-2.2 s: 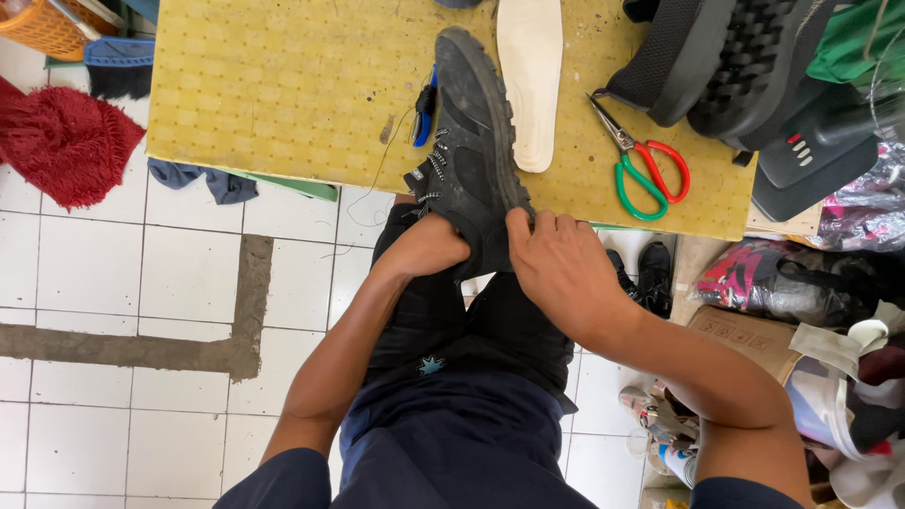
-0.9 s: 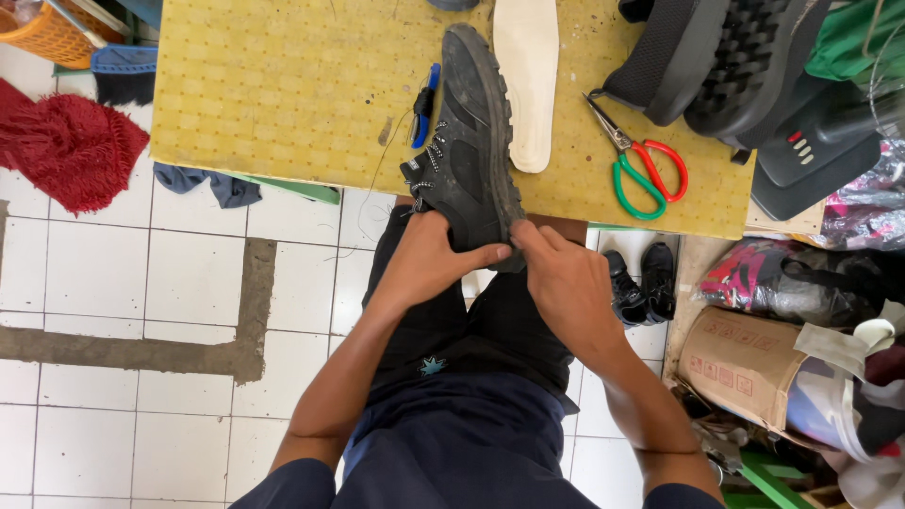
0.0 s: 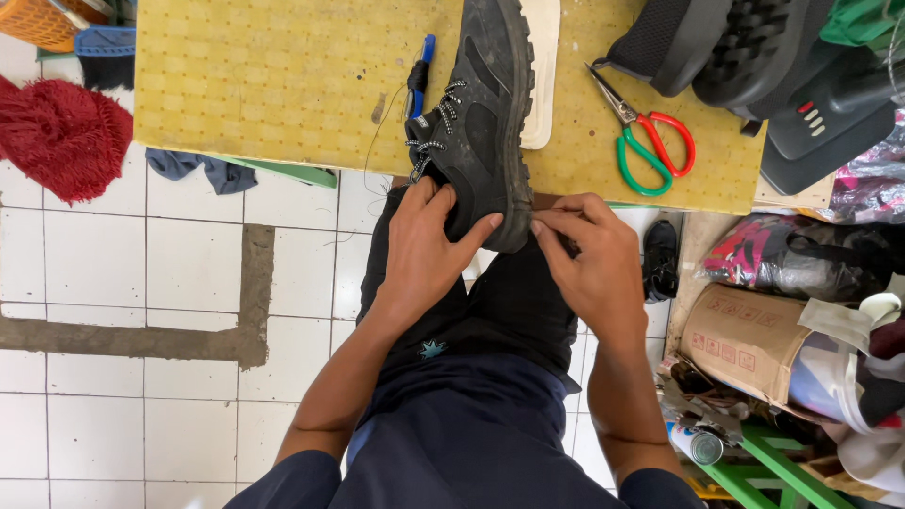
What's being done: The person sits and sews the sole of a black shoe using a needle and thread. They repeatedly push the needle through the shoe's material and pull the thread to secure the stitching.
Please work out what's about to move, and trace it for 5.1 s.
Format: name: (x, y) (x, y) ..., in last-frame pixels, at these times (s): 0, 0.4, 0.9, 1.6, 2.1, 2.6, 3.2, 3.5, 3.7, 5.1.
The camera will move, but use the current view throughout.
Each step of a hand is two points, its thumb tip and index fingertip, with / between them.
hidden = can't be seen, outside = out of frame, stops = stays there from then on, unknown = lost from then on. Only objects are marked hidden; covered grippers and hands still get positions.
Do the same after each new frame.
black lace-up shoe: (484, 120) (495, 126) (506, 127) (497, 128) (487, 130) (478, 131) (466, 146) (460, 147) (459, 147) (450, 143)
black sewing thread: hidden hidden hidden hidden hidden hidden (527, 225) (521, 239) stops
left hand: (497, 217)/(459, 218) (499, 217)/(475, 228) (487, 206)/(483, 206) (479, 205)/(478, 204) (455, 203)/(469, 212) (438, 201)/(451, 214) (406, 202)/(419, 210) (406, 223)/(381, 233) (408, 209)/(401, 220) (387, 192)/(410, 219)
right hand: (538, 220)/(533, 217) (532, 201)/(527, 199) (549, 205)/(545, 201) (538, 215)/(536, 228) (674, 390)/(674, 400) (532, 272)/(527, 236) (494, 250)/(529, 242) (489, 248)/(518, 259) (492, 247)/(514, 260) (478, 246)/(504, 263)

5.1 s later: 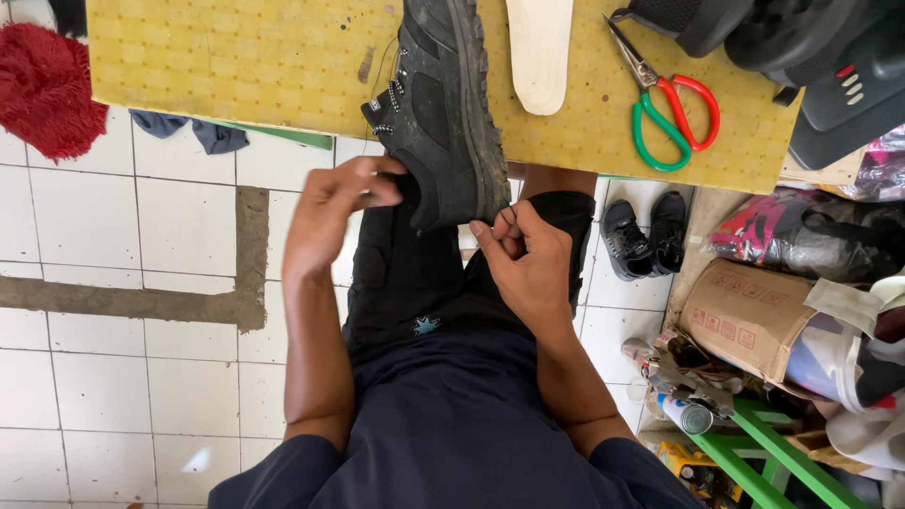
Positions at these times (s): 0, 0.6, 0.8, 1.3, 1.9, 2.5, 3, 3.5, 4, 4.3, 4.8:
stitching awl needle: hidden hidden hidden (608, 214) (526, 223) (526, 217) (528, 213) (528, 211) (504, 200) hidden hidden
left hand: (371, 160)/(398, 190) (366, 201)/(361, 176) (461, 210)/(467, 198) (455, 201)/(464, 193) (460, 197)/(469, 189) (458, 198)/(469, 191) (458, 197)/(469, 189) (457, 200)/(468, 193) (462, 195)/(475, 199) (468, 195)/(480, 201) (445, 195)/(445, 216)
right hand: (472, 223)/(500, 243) (480, 232)/(489, 235) (508, 244)/(503, 216) (650, 207)/(614, 188) (514, 208)/(498, 198) (508, 200)/(494, 198) (511, 200)/(493, 195) (509, 199)/(494, 197) (495, 188)/(496, 189) (492, 184)/(491, 186) (518, 206)/(516, 199)

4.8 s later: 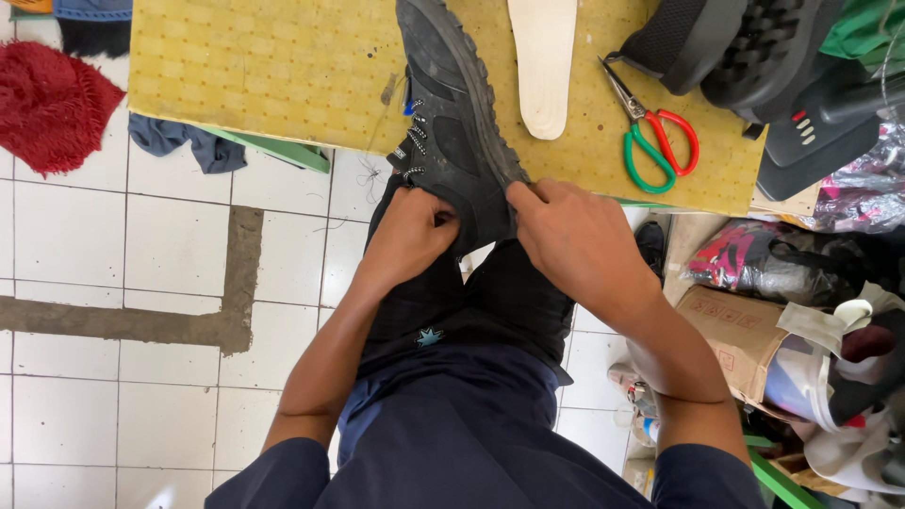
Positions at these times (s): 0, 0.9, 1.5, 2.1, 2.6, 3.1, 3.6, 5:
black lace-up shoe: (458, 119) (470, 112) (503, 100) (491, 108) (497, 110) (498, 109) (505, 113) (489, 114)
stitching awl needle: hidden hidden hidden hidden (569, 238) (565, 220) hidden (549, 228)
left hand: (459, 209)/(458, 229) (479, 199)/(472, 230) (488, 193)/(498, 205) (467, 186)/(481, 195) (475, 181)/(473, 198) (477, 180)/(472, 202) (477, 181)/(481, 192) (443, 185)/(439, 210)
right hand: (530, 217)/(528, 211) (549, 204)/(550, 205) (553, 198)/(554, 204) (600, 208)/(579, 216) (565, 225)/(553, 198) (545, 189)/(541, 174) (550, 209)/(548, 223) (508, 230)/(549, 200)

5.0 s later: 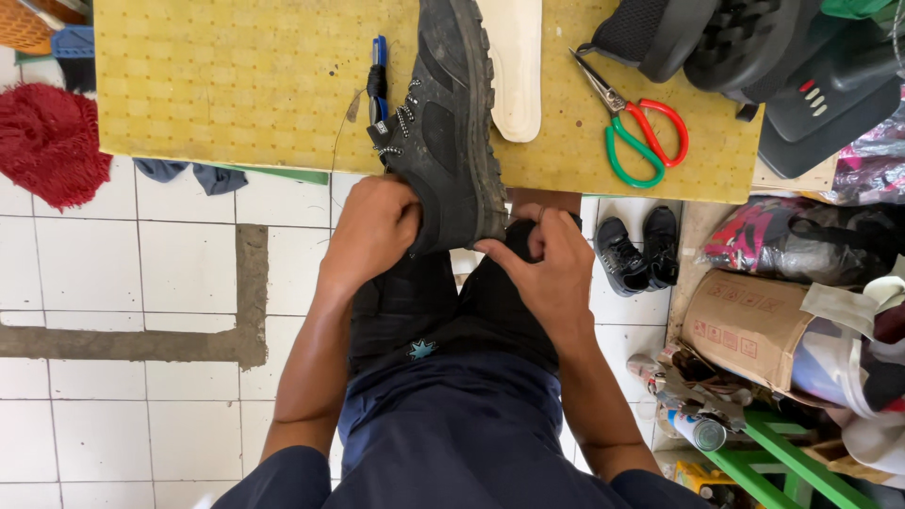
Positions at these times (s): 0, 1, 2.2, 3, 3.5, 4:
black lace-up shoe: (450, 124) (436, 134) stops
stitching awl needle: (523, 238) hidden (545, 266) (519, 252) (514, 247) hidden
left hand: (411, 201)/(410, 227) (413, 230)/(433, 215) (444, 241)/(447, 237) (441, 238)/(447, 238) stops
right hand: (481, 243)/(521, 208) (474, 241)/(514, 271) (522, 252)/(520, 239) (500, 235)/(490, 230) (500, 230)/(487, 229) (486, 233)/(487, 233)

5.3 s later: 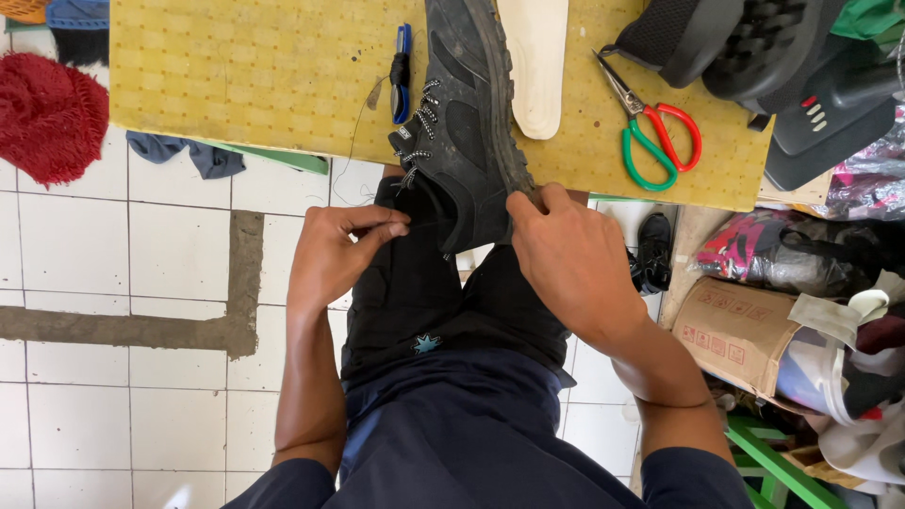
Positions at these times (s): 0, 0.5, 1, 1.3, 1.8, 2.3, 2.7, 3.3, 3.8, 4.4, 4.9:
stitching awl needle: hidden hidden hidden hidden hidden (597, 261) (570, 281) (577, 289) (564, 236) hidden hidden
black sewing thread: (421, 226) (456, 223) hidden hidden hidden hidden hidden hidden (529, 211) (562, 278) hidden
left hand: (401, 227)/(407, 221) (446, 209)/(448, 214) (481, 205)/(478, 219) (472, 208)/(484, 178) (471, 204)/(487, 210) (459, 209)/(464, 211) (442, 206)/(441, 228) (447, 200)/(448, 222) (446, 202)/(447, 220) (448, 206)/(445, 235) (450, 204)/(446, 236)
right hand: (529, 222)/(524, 224) (535, 221)/(529, 213) (531, 221)/(530, 219) (531, 214)/(537, 218) (532, 214)/(556, 239) (618, 230)/(601, 243) (574, 241)/(558, 258) (546, 313)/(538, 235) (549, 210)/(542, 192) (604, 307)/(605, 311) (590, 265)/(592, 234)

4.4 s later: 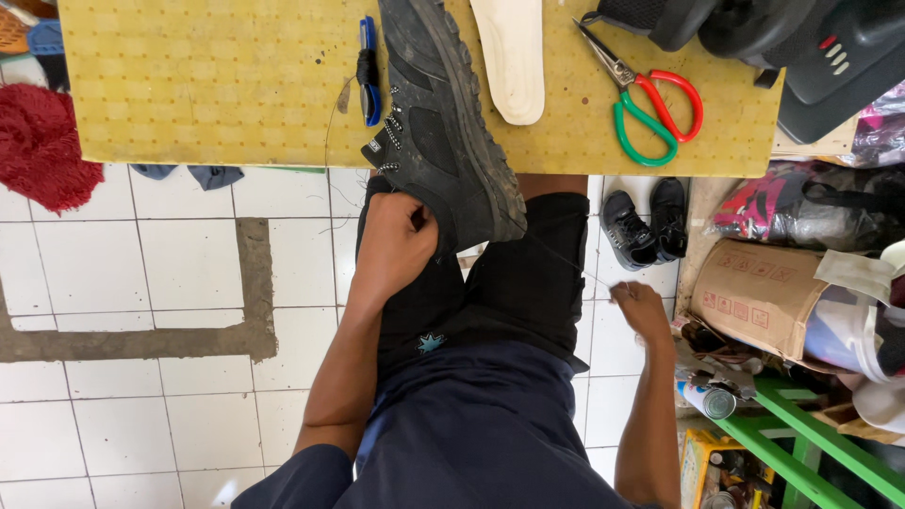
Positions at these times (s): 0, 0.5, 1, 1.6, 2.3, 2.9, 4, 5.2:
stitching awl needle: hidden hidden hidden hidden (551, 281) hidden (526, 300) hidden
black sewing thread: (566, 260) hidden hidden hidden hidden hidden hidden (536, 231)
left hand: (428, 208)/(427, 239) (429, 206)/(428, 241) (420, 208)/(432, 240) (408, 216)/(398, 231) (412, 212)/(420, 208) (442, 197)/(452, 156) (415, 173)/(427, 155) (450, 188)/(452, 166)
right hand: (611, 288)/(612, 290) (586, 252)/(587, 218) (493, 243)/(527, 190) (489, 235)/(534, 183) (509, 276)/(507, 283) (608, 246)/(630, 215) (485, 306)/(477, 282) (488, 226)/(502, 236)

